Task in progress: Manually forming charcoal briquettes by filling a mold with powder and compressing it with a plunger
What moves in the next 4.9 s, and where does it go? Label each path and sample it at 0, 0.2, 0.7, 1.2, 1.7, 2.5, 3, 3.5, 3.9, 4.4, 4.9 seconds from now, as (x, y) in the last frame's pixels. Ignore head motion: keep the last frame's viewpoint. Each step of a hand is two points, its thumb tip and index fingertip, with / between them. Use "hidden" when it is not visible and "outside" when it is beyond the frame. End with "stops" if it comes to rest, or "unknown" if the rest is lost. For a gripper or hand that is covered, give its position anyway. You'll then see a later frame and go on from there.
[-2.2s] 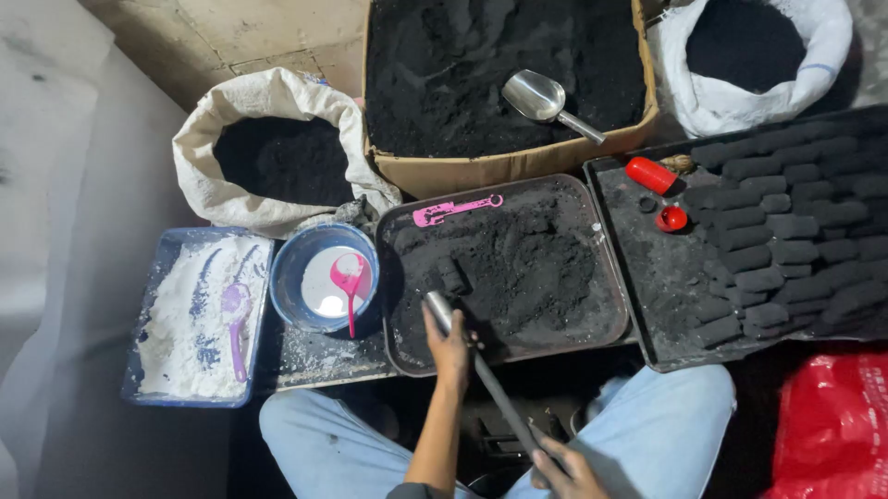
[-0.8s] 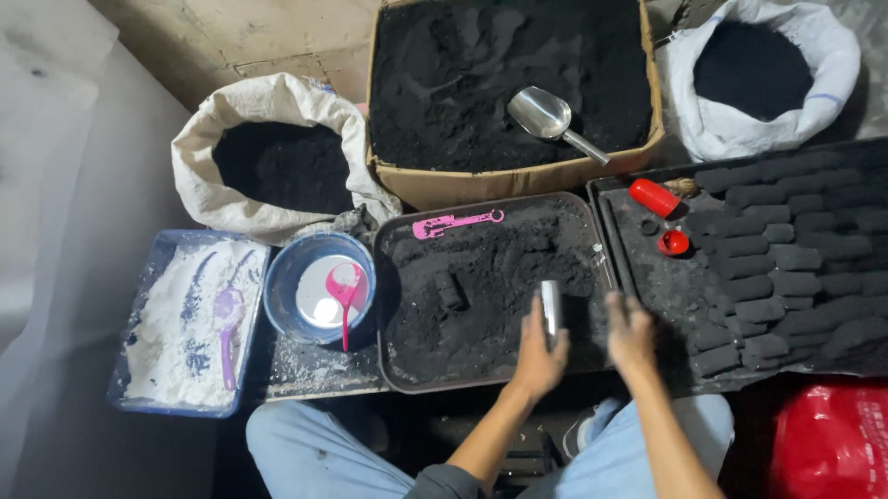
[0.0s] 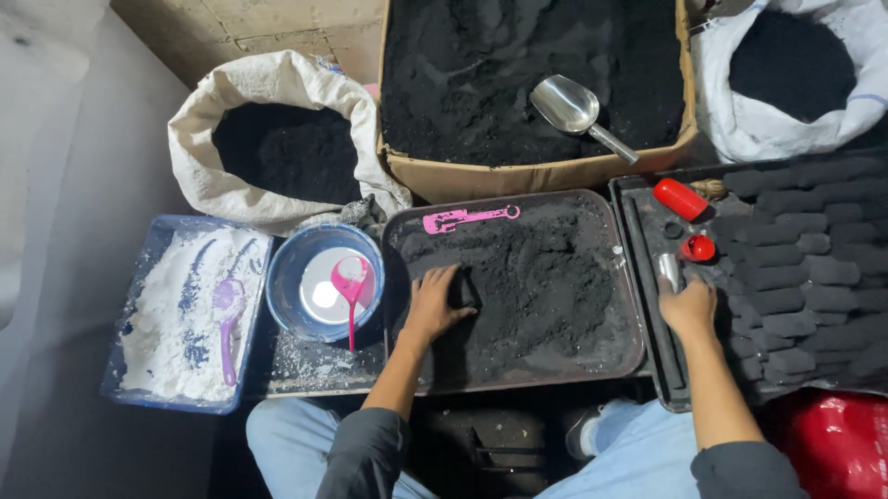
black charcoal briquette: (459, 288) (459, 291) (442, 298) hidden hidden hidden hidden hidden hidden hidden hidden
left hand: (469, 317)/(457, 266) (471, 316)/(456, 271) (448, 330)/(430, 281) (445, 314)/(440, 283) (501, 275)/(496, 252) (484, 268)/(495, 274) (464, 264)/(483, 267) (476, 273)/(483, 255) (439, 270)/(430, 252) (486, 287)/(486, 263) (473, 267)/(477, 282)
right hand: (661, 277)/(683, 278) (656, 279)/(683, 276) (458, 304)/(453, 282) (464, 281)/(485, 289) (555, 265)/(572, 237) (494, 276)/(505, 290) (491, 313)/(505, 259) (477, 289)/(477, 289) (521, 249)/(533, 223) (491, 309)/(488, 281) (484, 269)/(484, 274)

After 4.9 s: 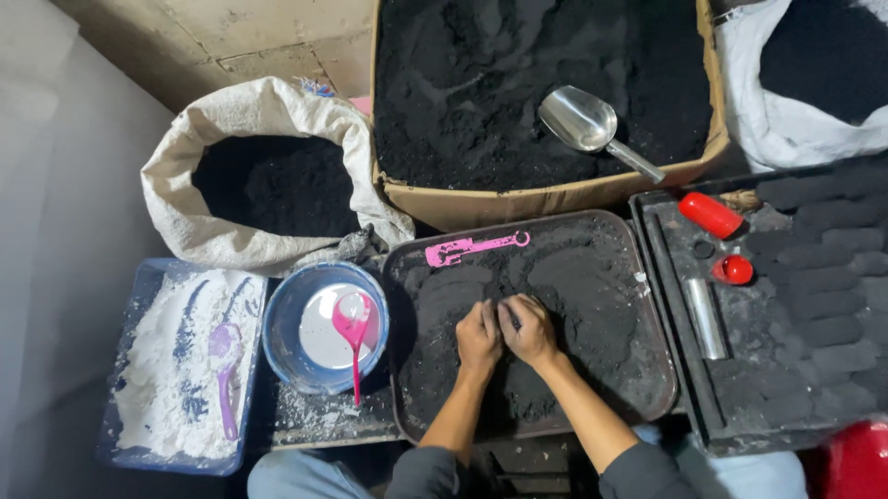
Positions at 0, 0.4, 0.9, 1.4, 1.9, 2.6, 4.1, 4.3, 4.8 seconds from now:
left hand: (488, 304)/(492, 319) (454, 333)/(449, 311) (504, 327)/(493, 287) (478, 318)/(483, 283) (510, 302)/(512, 315) (464, 312)/(479, 296) (486, 306)/(489, 280) (500, 314)/(496, 277) (475, 304)/(488, 280)
right hand: (500, 306)/(499, 311) (551, 309)/(550, 286) (498, 326)/(497, 315) (508, 303)/(499, 297) (513, 358)/(513, 340) (540, 331)/(561, 294) (506, 296)/(494, 281) (506, 329)/(500, 300) (498, 289)/(503, 309)

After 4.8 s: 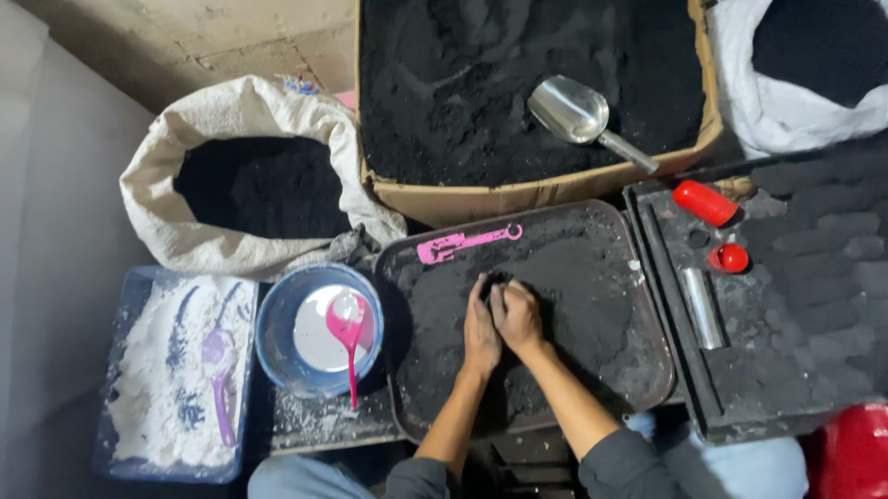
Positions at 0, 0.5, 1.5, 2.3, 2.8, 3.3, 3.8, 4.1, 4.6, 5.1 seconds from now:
pink measuring spoon with ring end: (466, 243) (466, 243) (466, 243) (466, 243) (466, 243) (454, 252) (439, 261) stops
left hand: (471, 305)/(484, 278) (539, 404)/(473, 334) (495, 291)/(500, 282) (492, 279)/(493, 299) (492, 271)/(494, 268) (473, 295)/(480, 269) (496, 291)/(500, 300) (490, 281)/(494, 292) (470, 342)/(463, 318) (468, 345)/(463, 317)
right hand: (494, 288)/(499, 308) (519, 411)/(550, 317) (506, 346)/(496, 301) (509, 283)/(511, 302) (507, 292)/(517, 273) (497, 286)/(491, 261) (503, 303)/(496, 299) (501, 283)/(506, 295) (466, 300)/(466, 267) (487, 335)/(517, 280)

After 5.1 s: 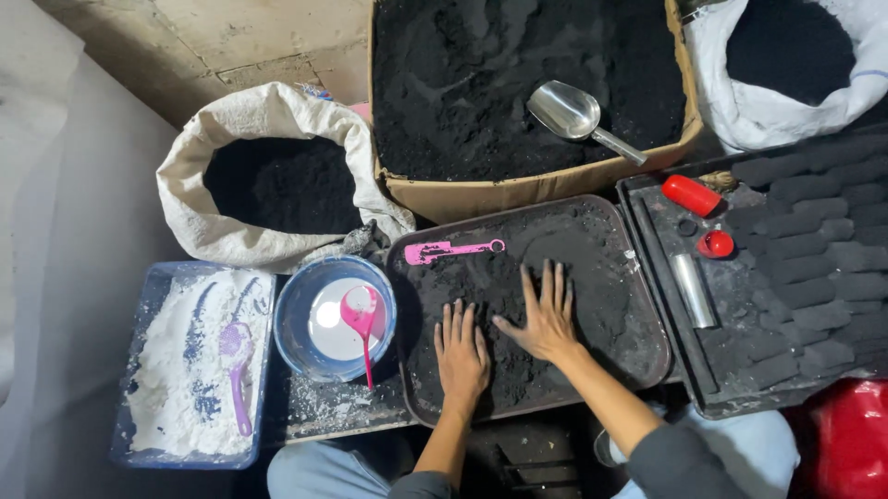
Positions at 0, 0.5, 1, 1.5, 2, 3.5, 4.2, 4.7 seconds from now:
left hand: (478, 330)/(473, 304) (481, 341)/(476, 302) (482, 355)/(472, 303) (481, 337)/(477, 303) stops
right hand: (496, 320)/(522, 269) (482, 340)/(488, 300) (480, 298)/(496, 307) (505, 419)/(513, 329) (520, 358)/(502, 299) (469, 304)/(464, 280) (504, 318)/(500, 306) (482, 287)/(496, 250)

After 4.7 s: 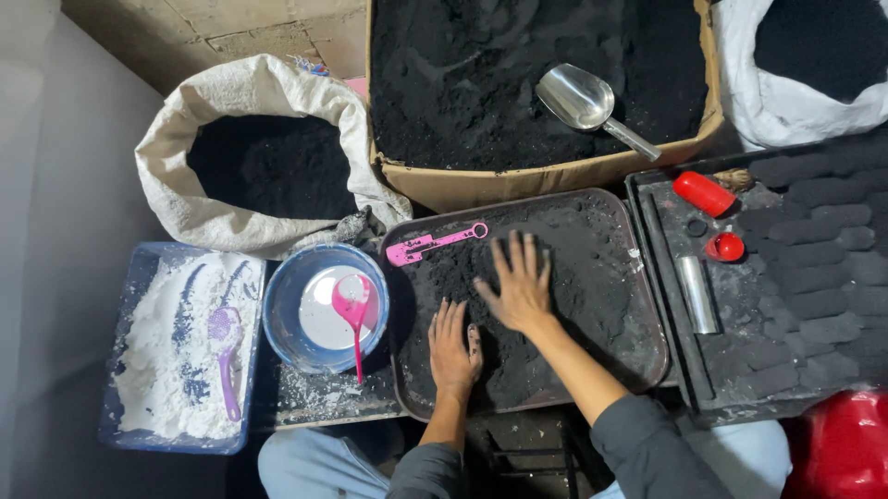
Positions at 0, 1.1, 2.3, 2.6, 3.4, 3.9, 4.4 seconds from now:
right hand: (477, 283)/(494, 244) (501, 316)/(508, 273) (479, 272)/(486, 243) (488, 323)/(481, 301) (479, 381)/(483, 321) (498, 321)/(491, 301) (529, 267)/(535, 252)

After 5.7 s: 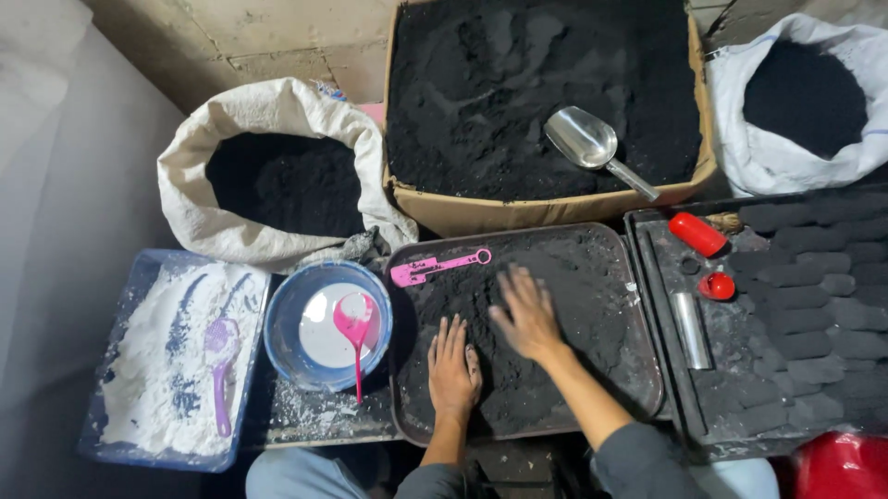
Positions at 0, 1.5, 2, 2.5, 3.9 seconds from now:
right hand: (490, 306)/(502, 272) (547, 289)/(576, 260) (546, 274)/(578, 241) (529, 311)/(539, 279) (480, 362)/(479, 323)

